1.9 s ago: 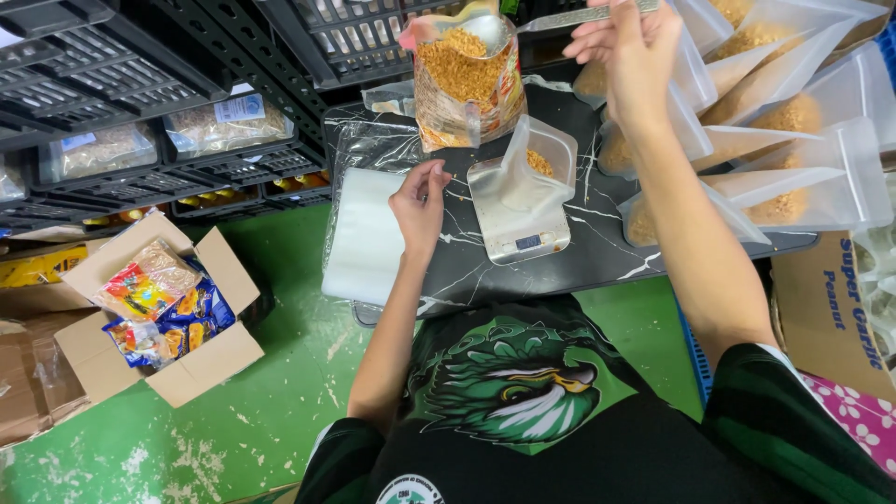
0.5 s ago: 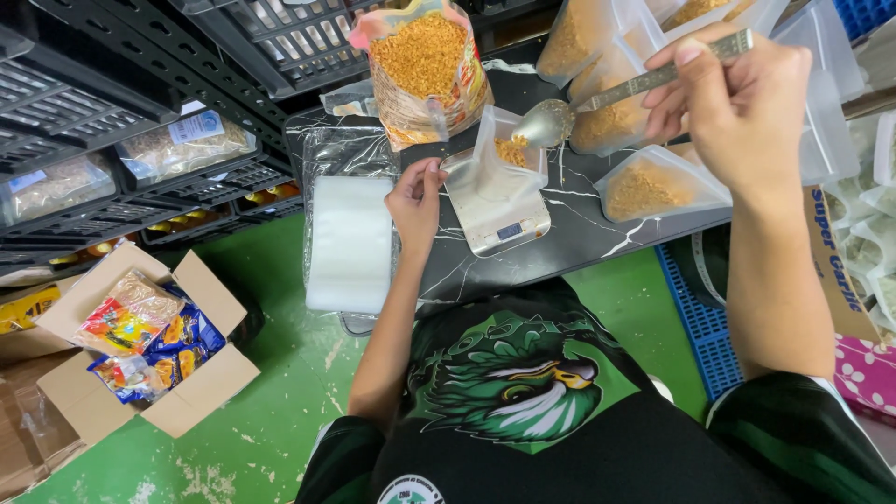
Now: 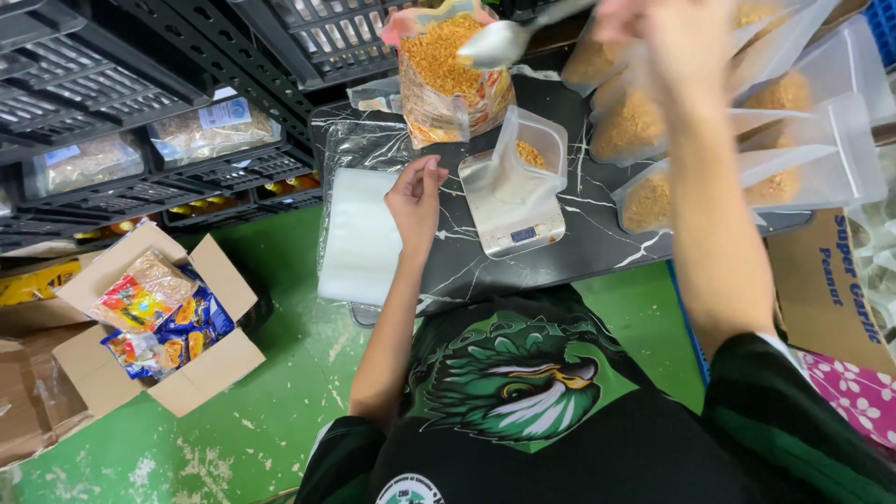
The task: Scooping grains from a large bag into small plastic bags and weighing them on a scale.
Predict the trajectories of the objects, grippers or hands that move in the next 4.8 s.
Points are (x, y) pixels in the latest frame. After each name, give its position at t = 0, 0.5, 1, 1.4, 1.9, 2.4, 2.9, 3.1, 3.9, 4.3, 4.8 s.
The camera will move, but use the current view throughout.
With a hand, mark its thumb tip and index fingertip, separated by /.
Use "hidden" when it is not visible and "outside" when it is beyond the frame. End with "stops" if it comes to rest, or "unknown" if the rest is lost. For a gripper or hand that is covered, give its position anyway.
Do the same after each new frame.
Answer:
metal spoon: (535, 25) (470, 37) stops
small translucent plastic pouch: (526, 162) (526, 162) (502, 173) (420, 198) (417, 191) (413, 188) (408, 196) (410, 195) (386, 189) (385, 201) (375, 216)
left hand: (431, 165)/(437, 159) (466, 162)/(474, 157) (462, 161)/(472, 156) (393, 210)/(387, 206) (393, 199)/(386, 182) (374, 184)/(376, 173) (368, 188)/(368, 182) (367, 185)/(370, 180) (342, 201)/(346, 198) (366, 202)/(362, 191) (352, 215)/(349, 210)
right hand: outside/(614, 2) (611, 36)/(598, 18) (521, 180)/(500, 148) (454, 213)/(445, 182) (440, 211)/(449, 137) (445, 150)/(440, 149) (437, 171)/(417, 132) (449, 175)/(416, 102) (420, 178)/(436, 105) (396, 201)/(394, 187) (387, 200)/(383, 187)

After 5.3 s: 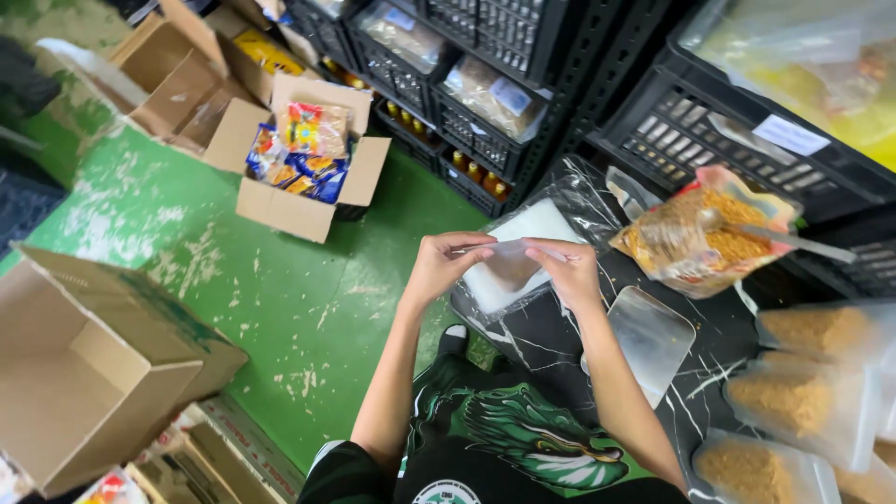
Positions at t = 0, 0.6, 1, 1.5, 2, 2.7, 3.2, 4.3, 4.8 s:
small translucent plastic pouch: (511, 262) (481, 280) (552, 296) (567, 312) (567, 310) (618, 355) (698, 427) (782, 306) (782, 306)
left hand: (492, 252)/(492, 238) (443, 271)/(446, 269) (550, 274)/(553, 266) (601, 311)/(601, 309) (589, 297)/(592, 297) (665, 338)/(654, 344) (659, 277)/(654, 284) (480, 277)/(458, 246) (480, 278)/(457, 247)
right hand: (524, 251)/(525, 242) (481, 270)/(485, 264) (579, 287)/(588, 280) (596, 315)/(602, 310) (619, 319)/(621, 315) (686, 344)/(678, 344) (837, 474)/(830, 472) (529, 253)/(560, 225) (511, 248)/(542, 214)

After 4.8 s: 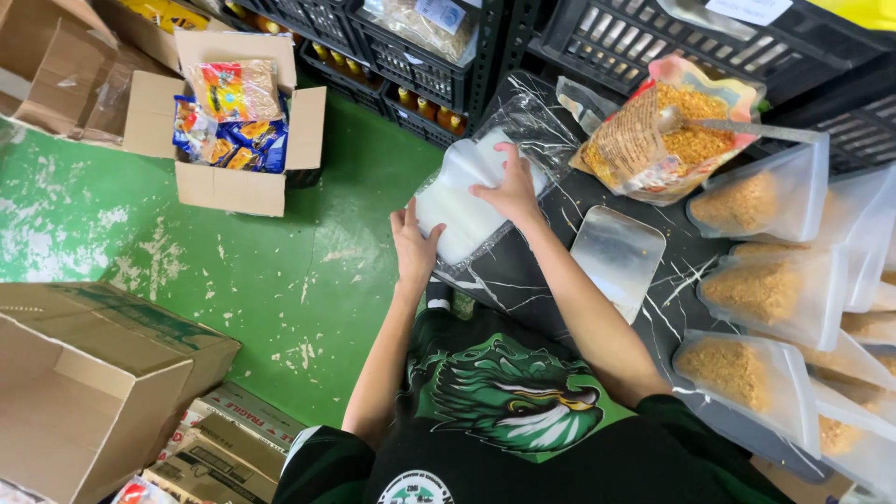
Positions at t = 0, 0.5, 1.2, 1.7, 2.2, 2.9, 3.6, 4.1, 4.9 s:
small translucent plastic pouch: (473, 179) (358, 209) (298, 320) (316, 324) (312, 301) (292, 314) (297, 282) (306, 269) (299, 268)
left hand: (443, 228)/(413, 201) (340, 257)/(341, 249) (333, 301)/(326, 297) (351, 305)/(355, 306) (340, 310)/(349, 324) (341, 313)/(345, 316) (353, 287)/(354, 290) (363, 290)/(353, 290) (238, 302)/(217, 295)
right hand: (468, 192)/(495, 148) (376, 216)/(369, 200) (305, 305)/(301, 292) (337, 307)/(320, 302) (351, 306)/(312, 302) (344, 304)/(339, 310) (353, 287)/(344, 288) (356, 280)/(359, 276) (331, 285)/(323, 243)

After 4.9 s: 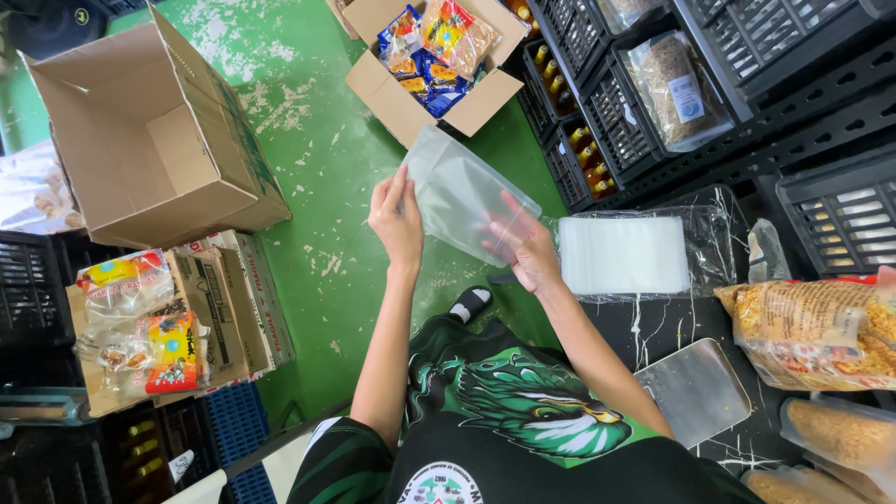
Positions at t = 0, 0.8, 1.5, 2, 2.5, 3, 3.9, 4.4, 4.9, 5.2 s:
metal spoon: hidden hidden outside outside outside outside (891, 392) outside outside (889, 370)
small translucent plastic pouch: (469, 196) (473, 195) (569, 201) (711, 284) (742, 307) (734, 309) (813, 254) (874, 266) (836, 272) (805, 271)
left hand: (409, 183)/(404, 166) (410, 183)/(409, 166) (509, 183)/(503, 175) (673, 290)/(712, 229) (761, 331)/(788, 270) (769, 297)/(772, 287) (789, 294)/(869, 240) (858, 307)/outside (819, 304)/outside (785, 299)/(861, 247)
right hand: (492, 228)/(506, 193) (493, 228)/(508, 192) (595, 242)/(622, 208) (705, 322)/(740, 311) outside outside outside outside outside outside

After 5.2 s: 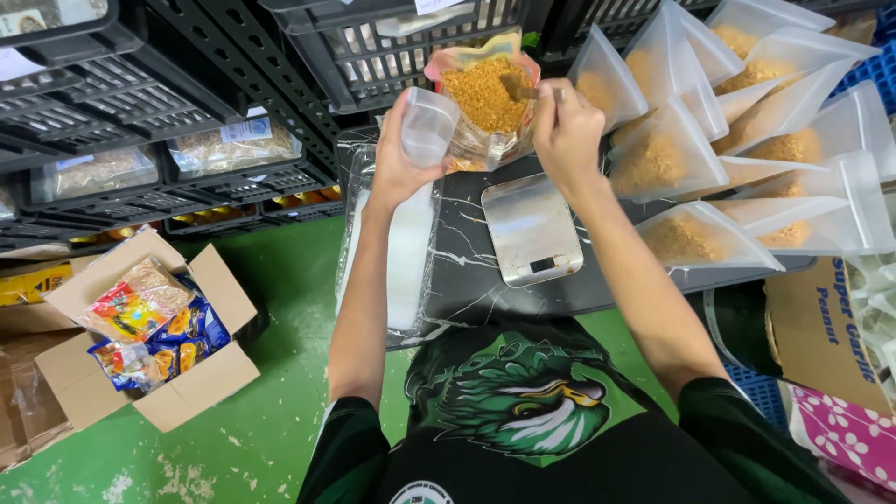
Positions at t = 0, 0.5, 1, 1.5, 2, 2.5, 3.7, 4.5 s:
metal spoon: (532, 92) (547, 82) (566, 44) (542, 62) (547, 95) (568, 52) (544, 91) (483, 79)
small translucent plastic pouch: (424, 140) (417, 121) (429, 102) (425, 132) (422, 125) (424, 118) (421, 131) (433, 123)
left hand: (450, 162)/(408, 90) (447, 141)/(391, 63) (454, 131)/(413, 43) (454, 154)/(404, 79) (450, 141)/(396, 64) (449, 136)/(406, 50) (446, 142)/(398, 66) (460, 143)/(420, 59)
right hand: (549, 86)/(538, 96) (608, 65)/(580, 73) (645, 15)/(611, 26) (576, 58)/(558, 61) (593, 81)/(563, 87) (647, 27)/(618, 34) (608, 79)/(582, 85) (519, 59)/(496, 68)

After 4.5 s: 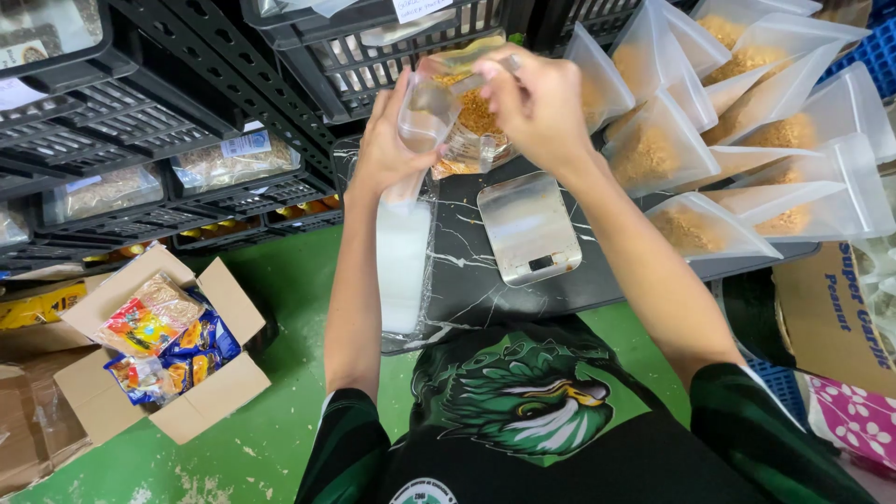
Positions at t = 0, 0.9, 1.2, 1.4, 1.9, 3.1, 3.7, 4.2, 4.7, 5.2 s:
metal spoon: (465, 83) (529, 81) (549, 51) (514, 62) (510, 97) (508, 78) (501, 99) (517, 97) (543, 74) (500, 98)
small translucent plastic pouch: (420, 129) (412, 138) (418, 132) (419, 135) (421, 146) (421, 147) (418, 147) (418, 149) (422, 149) (414, 150)
left hand: (448, 146)/(404, 67) (434, 152)/(394, 77) (439, 154)/(404, 74) (441, 157)/(409, 73) (443, 169)/(401, 94) (445, 169)/(401, 93) (443, 170)/(399, 95) (446, 176)/(400, 98) (448, 178)/(407, 102) (446, 185)/(401, 100)
right hand: (493, 62)/(472, 72) (595, 66)/(573, 66) (619, 21)/(591, 29) (573, 36)/(545, 35) (536, 80)/(516, 88) (562, 47)/(542, 52) (515, 87)/(499, 100) (576, 81)/(555, 84) (610, 53)/(590, 57) (553, 62)/(534, 70)

